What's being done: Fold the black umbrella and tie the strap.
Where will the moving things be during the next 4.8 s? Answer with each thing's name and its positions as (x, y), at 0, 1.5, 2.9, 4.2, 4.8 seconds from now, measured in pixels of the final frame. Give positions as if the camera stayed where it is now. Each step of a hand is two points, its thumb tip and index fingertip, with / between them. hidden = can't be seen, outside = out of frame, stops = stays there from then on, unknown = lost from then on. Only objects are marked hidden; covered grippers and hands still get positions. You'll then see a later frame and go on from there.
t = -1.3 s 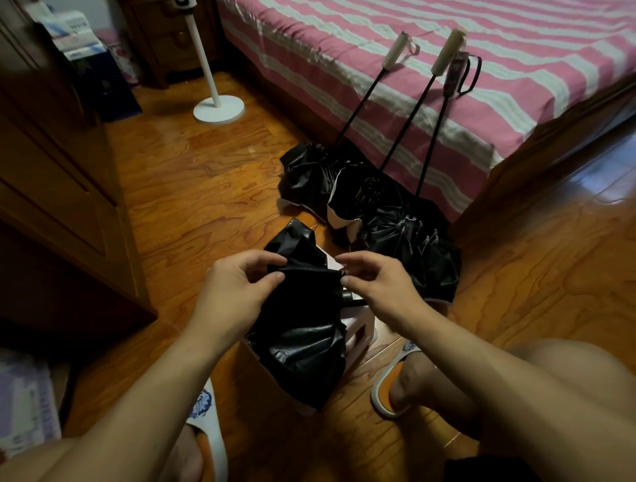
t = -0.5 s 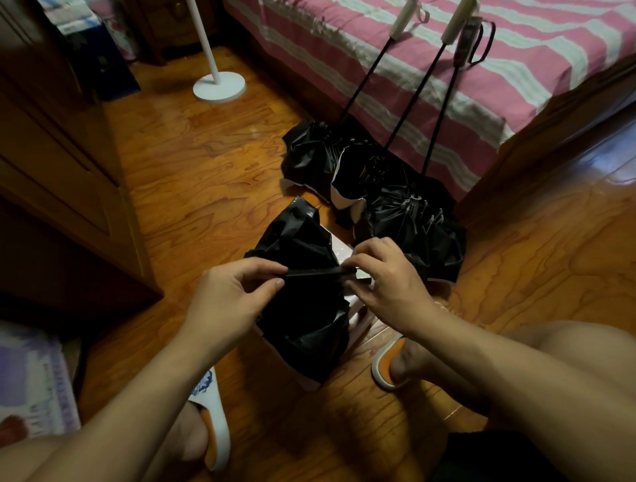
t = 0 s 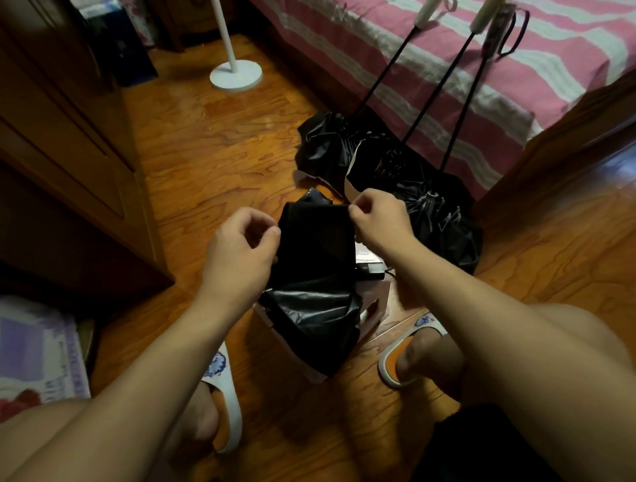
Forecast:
left hand: (277, 225)/(279, 222) (304, 270)/(301, 246) (291, 230)/(293, 206) (285, 228)/(297, 213) (283, 229)/(295, 214)
right hand: (351, 204)/(349, 211) (336, 284)/(339, 277) (354, 288)/(344, 250) (358, 270)/(348, 231) (356, 265)/(353, 235)

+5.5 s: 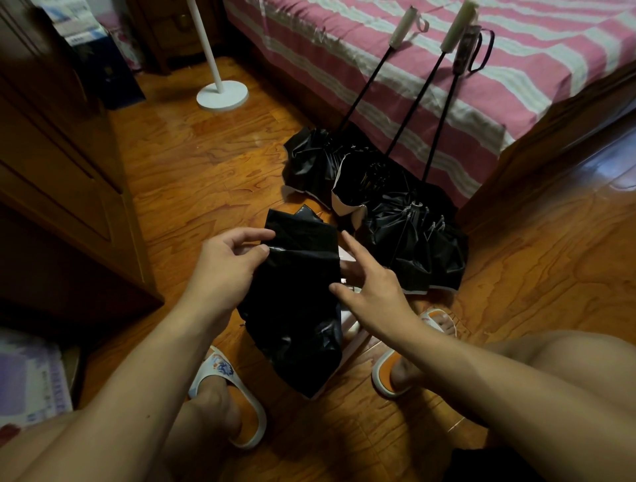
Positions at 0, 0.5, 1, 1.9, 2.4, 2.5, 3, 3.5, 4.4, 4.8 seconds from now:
black folding umbrella: (294, 298) (298, 296) (291, 285) (298, 288) (300, 294) (300, 292) (295, 277) stops
left hand: (265, 247)/(276, 231) (276, 243)/(277, 218) (285, 214)/(279, 191) (275, 257)/(272, 251) (279, 272)/(279, 246) (275, 266)/(276, 241) (252, 249)/(251, 271) (266, 244)/(264, 225) (259, 239)/(262, 224) (274, 248)/(275, 220)
right hand: (332, 285)/(343, 229) (336, 262)/(336, 242) (328, 223)/(326, 222) (339, 217)/(339, 212) (333, 338)/(344, 333) (330, 335)/(338, 325) (334, 250)/(330, 250) (340, 278)/(328, 252) (325, 259)/(324, 232) (336, 250)/(334, 231)

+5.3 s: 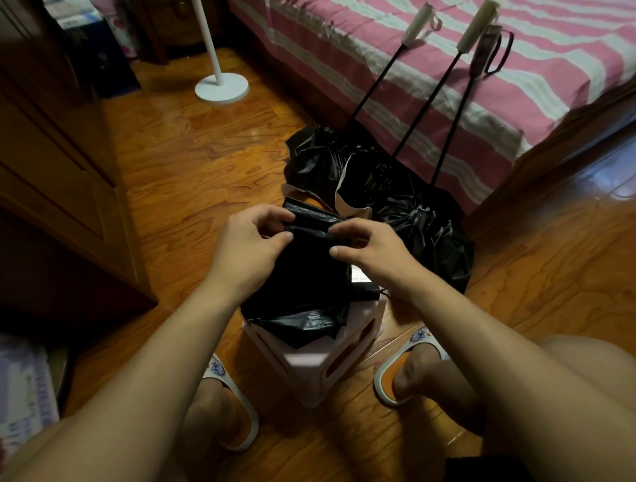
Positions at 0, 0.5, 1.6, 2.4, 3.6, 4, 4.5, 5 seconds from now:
black folding umbrella: (303, 280) (304, 280) (304, 290) (307, 287) (304, 297) (299, 286) (309, 286) (294, 315)
left hand: (290, 234)/(294, 217) (274, 279)/(272, 271) (253, 254)/(262, 275) (316, 311)/(280, 295) (295, 269)/(297, 257) (293, 233)/(293, 219) (315, 239)/(322, 229) (281, 259)/(287, 249)
right hand: (329, 252)/(328, 232) (328, 229)/(335, 221) (371, 288)/(373, 298) (338, 283)/(344, 275) (345, 309)/(331, 282) (341, 266)/(343, 251) (357, 255)/(356, 247) (349, 284)/(349, 260)

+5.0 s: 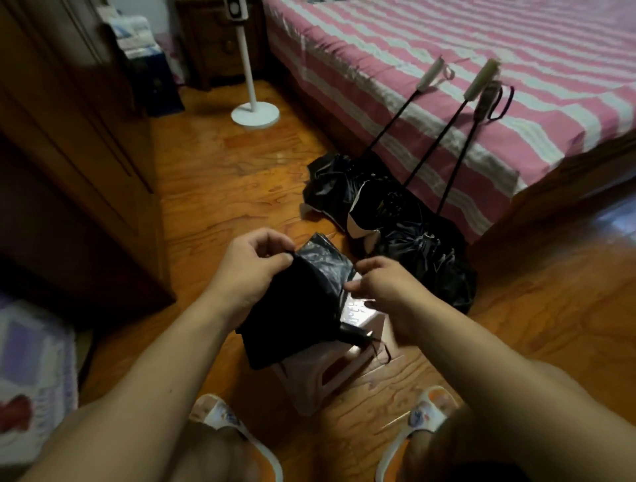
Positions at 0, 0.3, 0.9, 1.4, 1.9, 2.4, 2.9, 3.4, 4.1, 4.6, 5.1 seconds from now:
black folding umbrella: (297, 307) (301, 306) (310, 283) (306, 279) (307, 287) (302, 284) (301, 289) (306, 271) (302, 280) (299, 277) (293, 283)
left hand: (291, 257)/(296, 248) (294, 257)/(297, 248) (299, 228)/(300, 217) (314, 217)/(309, 192) (312, 237)/(320, 233) (296, 260)/(292, 249) (288, 328)/(270, 341) (291, 279)/(286, 235) (270, 272)/(281, 256) (268, 265)/(282, 256) (272, 244)/(282, 232)
right hand: (347, 287)/(350, 268) (346, 319)/(345, 284) (355, 261)/(359, 244) (349, 245)/(347, 244) (336, 236)/(336, 235) (338, 280)/(333, 279) (337, 314)/(335, 303) (342, 296)/(330, 270) (332, 306)/(328, 292) (306, 314)/(302, 300) (318, 305)/(327, 298)

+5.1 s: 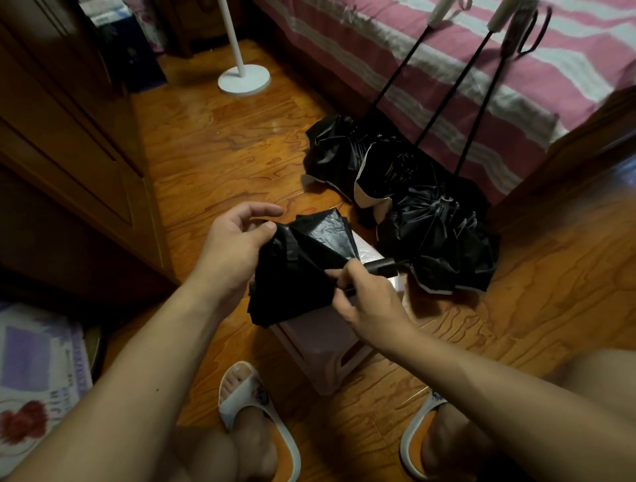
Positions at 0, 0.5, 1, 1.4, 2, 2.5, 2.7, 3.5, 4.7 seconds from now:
black folding umbrella: (302, 270) (301, 271) (300, 271) (295, 271) (299, 273) (302, 278) (301, 278) (306, 274) (319, 278)
left hand: (273, 227)/(284, 213) (276, 232)/(287, 219) (272, 230)/(282, 215) (268, 232)/(279, 219) (261, 238)/(272, 232) (275, 260)/(287, 223) (280, 259)/(288, 228) (276, 293)/(278, 270) (277, 282)/(271, 264)
right hand: (333, 291)/(342, 283) (331, 277)/(340, 262) (348, 291)/(353, 289) (350, 278)/(362, 255) (351, 255)/(346, 249) (346, 265)/(338, 243) (338, 271)/(335, 246) (326, 238)/(330, 240) (383, 256)/(385, 273)

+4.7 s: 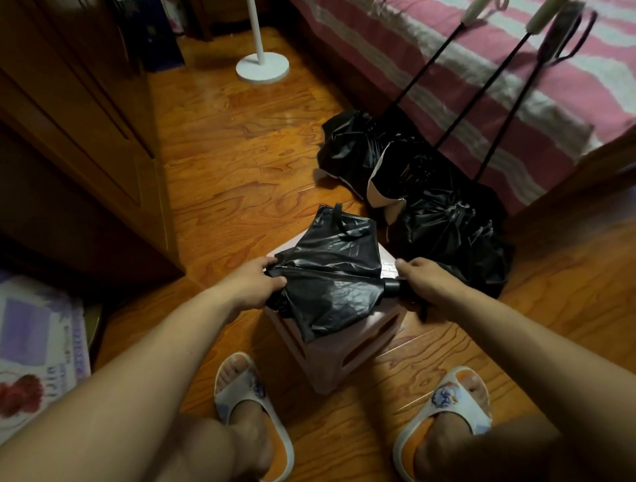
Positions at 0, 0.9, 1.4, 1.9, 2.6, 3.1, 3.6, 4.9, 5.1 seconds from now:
black folding umbrella: (329, 275) (341, 271) (348, 264) (343, 264) (343, 275) (344, 274) (354, 266) (345, 271) (343, 269)
left hand: (285, 276)/(280, 257) (323, 249)/(318, 250) (332, 234)/(318, 196) (332, 275)/(310, 236) (348, 289)/(329, 250) (327, 244)/(328, 223) (338, 257)/(331, 204) (317, 244)/(318, 246) (314, 232)/(317, 205)
right hand: (396, 259)/(397, 276) (373, 247)/(376, 271) (373, 278)/(372, 232) (367, 278)/(367, 248) (379, 184)/(367, 166) (383, 302)/(378, 266) (377, 258)/(380, 238) (387, 268)/(389, 248) (394, 263)/(390, 248)

